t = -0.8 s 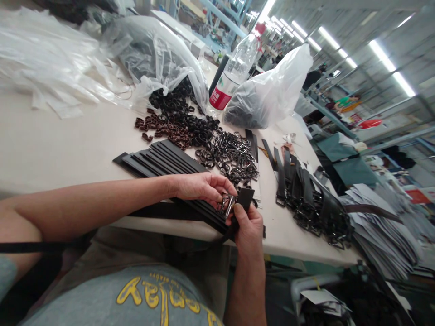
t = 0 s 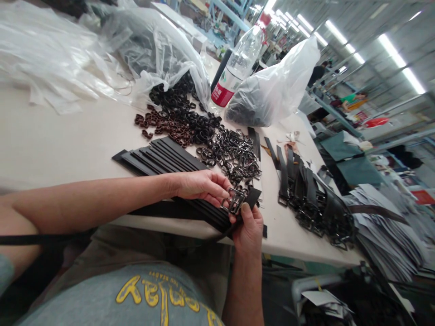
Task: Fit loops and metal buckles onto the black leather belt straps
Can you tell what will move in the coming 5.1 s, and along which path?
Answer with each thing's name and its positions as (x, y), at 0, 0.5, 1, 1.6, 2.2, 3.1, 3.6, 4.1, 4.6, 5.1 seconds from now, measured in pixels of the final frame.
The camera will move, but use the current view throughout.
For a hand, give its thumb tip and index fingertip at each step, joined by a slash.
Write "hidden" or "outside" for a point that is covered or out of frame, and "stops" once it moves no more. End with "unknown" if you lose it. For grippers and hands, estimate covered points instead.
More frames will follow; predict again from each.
black leather belt strap: (247, 207) (252, 210) (246, 207) (251, 210) (257, 212) (258, 209) (253, 207) (261, 210) (252, 212) (251, 217)
square metal buckle: (236, 201) (233, 205) (230, 205) (233, 203) (233, 204) (233, 197) (232, 196) (231, 199) (229, 200) (229, 192)
square metal buckle: hidden hidden hidden hidden hidden hidden hidden (237, 207) (230, 213) (213, 239)
left hand: (231, 199)/(231, 195) (232, 205)/(233, 201) (230, 202)/(229, 199) (233, 200)/(229, 202) (233, 202)/(235, 198) (232, 207)/(237, 190) (232, 209)/(241, 195) (227, 213)/(239, 202) (226, 217)/(234, 204) (232, 205)/(236, 194)
right hand: (243, 203)/(238, 206) (245, 205)/(242, 209) (239, 204)/(236, 211) (242, 204)/(240, 216) (249, 207)/(247, 217) (252, 202)/(250, 214) (246, 199)/(244, 208) (251, 202)/(248, 210) (245, 205)/(241, 209) (254, 201)/(243, 203)

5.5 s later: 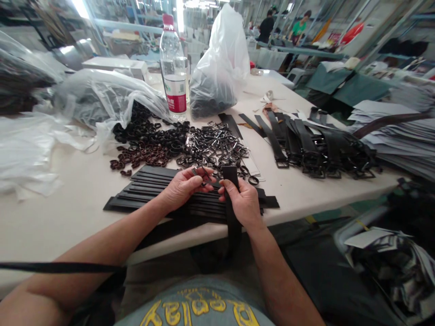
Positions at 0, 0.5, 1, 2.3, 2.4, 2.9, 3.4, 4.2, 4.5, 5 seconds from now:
black leather belt strap: (232, 199) (240, 190) (232, 195) (222, 214) (223, 215) (220, 221) (225, 199) (234, 218) (231, 217) (222, 194)
square metal buckle: (204, 177) (206, 177) (201, 183) (212, 198) (212, 199) (213, 208) (215, 189) (225, 185) stops
left hand: (204, 178)/(212, 172) (205, 173)/(213, 173) (200, 169)/(214, 173) (213, 186)/(209, 193) (214, 188)/(208, 195) (219, 195)/(216, 202) (218, 184)/(213, 189) (221, 189)/(221, 182) (218, 189)/(215, 188) (214, 181)/(219, 179)
right hand: (224, 180)/(220, 185) (236, 184)/(230, 192) (226, 184)/(221, 193) (218, 208)/(212, 217) (217, 211)/(212, 220) (217, 218)/(214, 230) (226, 204)/(229, 215) (231, 197)/(221, 205) (227, 196)/(217, 204) (223, 188)/(218, 197)

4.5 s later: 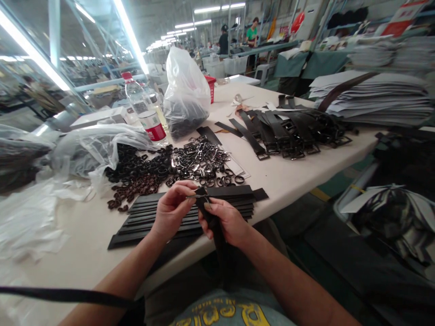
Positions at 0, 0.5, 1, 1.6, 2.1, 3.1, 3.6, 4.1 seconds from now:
black leather belt strap: (213, 221) (205, 202) (202, 204) (190, 201) (194, 200) (195, 218) (200, 262) (203, 213)
square metal buckle: (199, 197) (205, 196) (200, 197) (190, 195) (195, 201) (191, 208) (184, 261) (195, 238)
left hand: (195, 199)/(193, 199) (193, 193)/(201, 189) (196, 204)/(198, 198) (185, 190)/(187, 188) (189, 192)/(195, 190) (191, 218)/(195, 210) unknown
right hand: (204, 203)/(201, 213) (202, 196)/(202, 206) (198, 201)/(201, 211) (196, 209)/(200, 221) (196, 207)/(199, 215) (196, 216)/(203, 225) (208, 265)/(229, 258) (204, 227)/(205, 219)

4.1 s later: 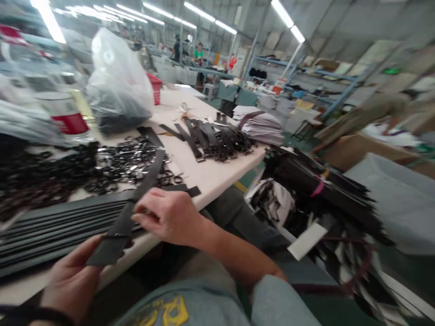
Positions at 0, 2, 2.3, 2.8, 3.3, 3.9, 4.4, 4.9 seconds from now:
black leather belt strap: (130, 210) (156, 181) (145, 187) (122, 194) (121, 199) (131, 193) (135, 194) (129, 201)
square metal buckle: (117, 237) (167, 213) (156, 217) (136, 223) (137, 226) (147, 225) (155, 222) (145, 231)
small black belt loop: hidden hidden (126, 191) (121, 219) (128, 222) (137, 224) (146, 218) (139, 226)
right hand: (129, 224)/(132, 217) (157, 212)/(153, 226) (147, 213)/(148, 227) (127, 225)/(131, 240) (126, 233)/(133, 244) (129, 239)/(132, 236) (142, 224)/(141, 237) (140, 231)/(148, 242)

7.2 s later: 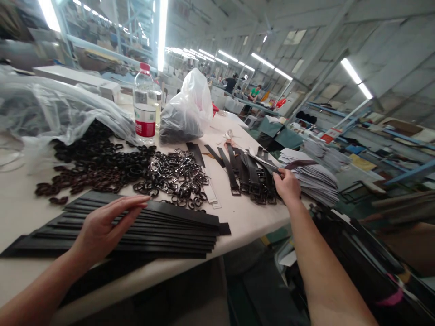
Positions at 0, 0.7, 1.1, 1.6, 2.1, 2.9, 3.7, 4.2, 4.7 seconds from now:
black leather belt strap: (158, 207) (147, 207) (146, 207) (143, 206) (153, 201) (159, 232) (146, 264) (153, 253) (155, 249)
left hand: (143, 213)/(148, 202) (153, 232)/(162, 228) (165, 241)/(177, 228) (166, 246)/(177, 235) (165, 240)/(171, 238) (119, 230)/(126, 217) (144, 286)/(149, 277) (151, 257)/(148, 268) (153, 266)/(158, 242)
right hand: (274, 170)/(272, 173) (170, 220)/(177, 209) (181, 215)/(179, 207) (169, 223)/(172, 212) (171, 217)/(174, 218) (221, 261)/(216, 262) (156, 272)/(156, 274) (155, 273)/(163, 250) (164, 261)/(164, 266)

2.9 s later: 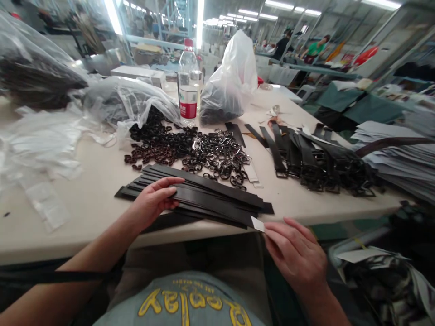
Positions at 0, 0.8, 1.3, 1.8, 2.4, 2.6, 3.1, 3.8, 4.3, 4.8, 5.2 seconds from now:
black leather belt strap: (204, 201) (205, 226) (210, 218) (211, 214) (239, 206) (247, 206) (233, 209) (230, 189) (215, 227) (220, 210) (234, 222)
small black belt loop: hidden hidden hidden hidden hidden hidden (196, 164) (212, 182) (203, 220) (219, 214) hidden
left hand: (178, 190)/(181, 183) (198, 234)/(201, 230) (202, 215)/(200, 224) (204, 222)/(206, 206) (202, 240)/(193, 249) (195, 238)/(194, 237) (197, 167)/(194, 164) (215, 188)/(205, 194) (201, 213)/(200, 216) (220, 212)/(221, 208) (224, 225)/(239, 219)
right hand: (265, 235)/(261, 234) (207, 227)/(206, 230) (206, 228)/(211, 213) (211, 221)/(211, 225) (237, 213)/(238, 217) (246, 214)/(248, 216) (232, 214)/(233, 218) (229, 195)/(227, 199) (212, 230)/(213, 234) (222, 217)/(221, 221) (217, 228)/(208, 217)

